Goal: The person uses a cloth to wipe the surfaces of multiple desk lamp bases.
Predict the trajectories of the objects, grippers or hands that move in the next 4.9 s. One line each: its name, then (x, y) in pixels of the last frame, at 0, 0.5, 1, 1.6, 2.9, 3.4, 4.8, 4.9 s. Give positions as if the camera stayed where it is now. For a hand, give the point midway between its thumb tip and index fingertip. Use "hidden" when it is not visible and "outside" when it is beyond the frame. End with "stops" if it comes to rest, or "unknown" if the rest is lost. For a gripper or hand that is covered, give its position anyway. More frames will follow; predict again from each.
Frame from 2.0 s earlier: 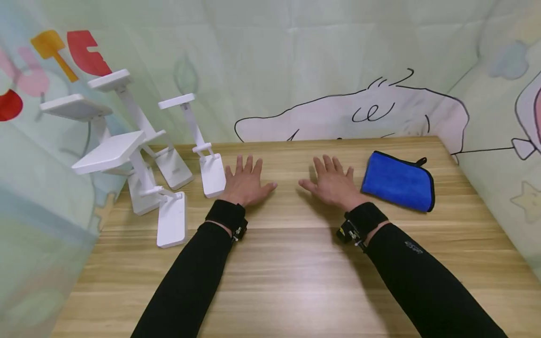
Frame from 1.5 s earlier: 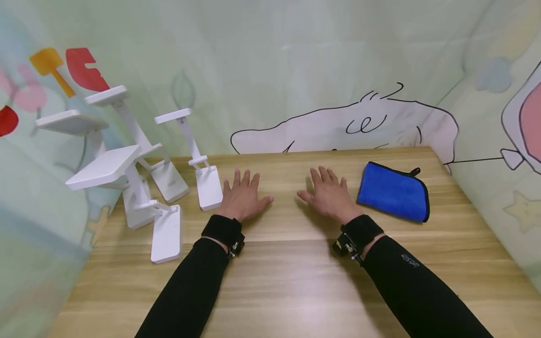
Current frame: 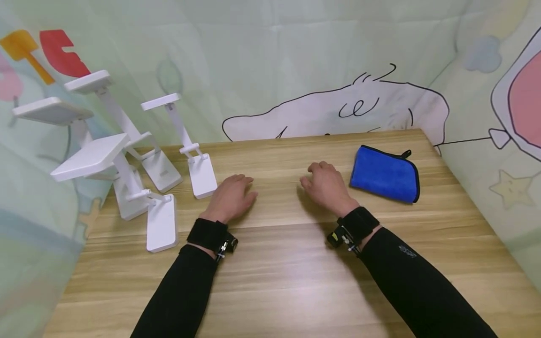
white folding desk lamp: (190, 151) (190, 151) (190, 150) (196, 152) (256, 165) (258, 166) (265, 170) (266, 172)
blue cloth with black trim: (385, 175) (385, 175) (385, 175) (385, 175) (385, 175) (384, 174) (335, 184) (335, 185)
left hand: (260, 185) (232, 186) (220, 182) (225, 188) (268, 205) (264, 204) (270, 209) (271, 210)
right hand: (313, 175) (329, 184) (334, 187) (334, 188) (334, 188) (369, 166) (332, 182) (331, 184)

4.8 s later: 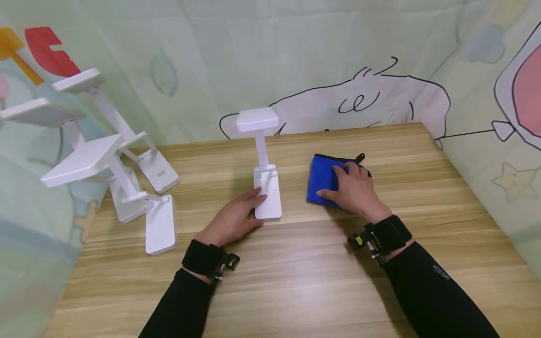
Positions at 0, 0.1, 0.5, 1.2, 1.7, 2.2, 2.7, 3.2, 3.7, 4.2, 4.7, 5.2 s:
white folding desk lamp: (265, 169) (266, 171) (268, 171) (274, 172) stops
blue cloth with black trim: (336, 181) (336, 182) (330, 194) (287, 190) (295, 191) (282, 188) (295, 195) (286, 193) (289, 194) (297, 192) (288, 193) (299, 184)
left hand: (270, 208) (272, 209) (271, 209) (278, 210) (277, 210) (277, 211) (277, 210) (277, 209) (277, 211) (272, 200) (272, 189) (273, 188)
right hand: (333, 179) (332, 181) (330, 189) (296, 189) (302, 192) (283, 192) (294, 190) (285, 192) (289, 190) (297, 188) (289, 191) (287, 168)

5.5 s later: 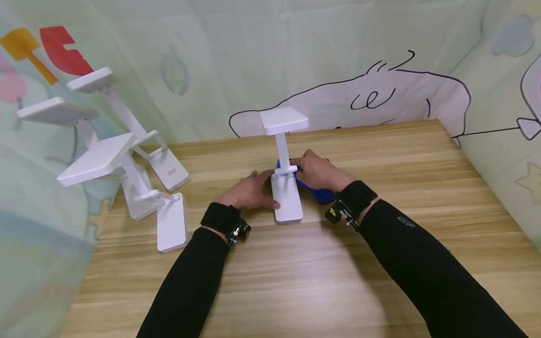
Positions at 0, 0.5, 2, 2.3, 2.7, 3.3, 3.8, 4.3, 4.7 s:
blue cloth with black trim: (313, 189) (317, 207) (304, 211) (316, 200) (296, 209) (302, 221) (321, 186) (312, 196) (323, 228)
right hand: (299, 168) (311, 192) (305, 212) (312, 197) (299, 212) (307, 227) (318, 170) (310, 187) (318, 225)

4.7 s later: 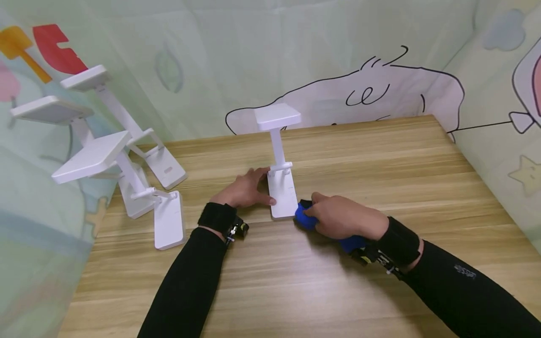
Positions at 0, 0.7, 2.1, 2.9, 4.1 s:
blue cloth with black trim: (319, 223) (292, 192) (315, 210) (302, 217) (279, 222)
left hand: (279, 185) (279, 184) (279, 185) (279, 184) (292, 199)
right hand: (314, 221) (295, 193) (307, 205) (305, 221) (285, 195)

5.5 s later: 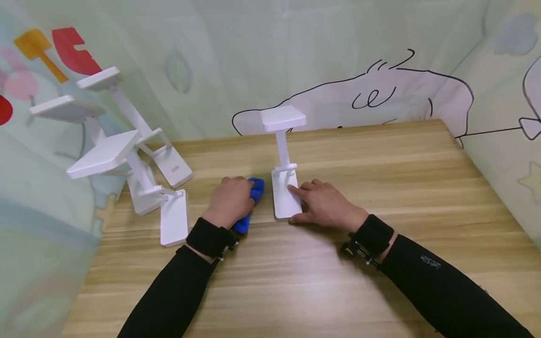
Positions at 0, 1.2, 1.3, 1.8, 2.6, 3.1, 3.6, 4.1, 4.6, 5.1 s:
blue cloth with black trim: (249, 203) (256, 178) (255, 182) (262, 192) (257, 238) (270, 199) (266, 226) (267, 201) (272, 224) (285, 221)
left hand: (260, 193) (283, 169) (282, 168) (274, 172) (276, 226) (287, 193) (280, 223) (278, 182) (288, 205) (294, 205)

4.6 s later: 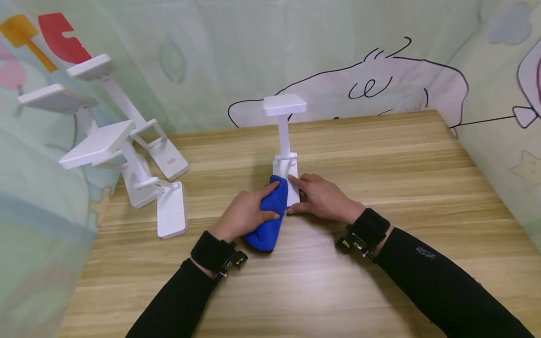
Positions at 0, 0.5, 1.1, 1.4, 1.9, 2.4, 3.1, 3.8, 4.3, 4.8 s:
white folding desk lamp: (286, 157) (285, 157) (285, 157) (285, 156) (285, 156) (285, 156) (286, 157) (290, 156) (303, 153) (305, 152)
blue cloth with black trim: (270, 215) (282, 212) (279, 212) (277, 213) (272, 216) (273, 191) (258, 190) (259, 193) (252, 203) (255, 206)
left hand: (286, 197) (292, 197) (296, 207) (295, 207) (285, 204) (282, 188) (268, 178) (271, 182) (274, 194) (273, 197)
right hand: (294, 193) (297, 192) (297, 192) (297, 192) (298, 192) (298, 194) (296, 193) (299, 192) (311, 188) (305, 188)

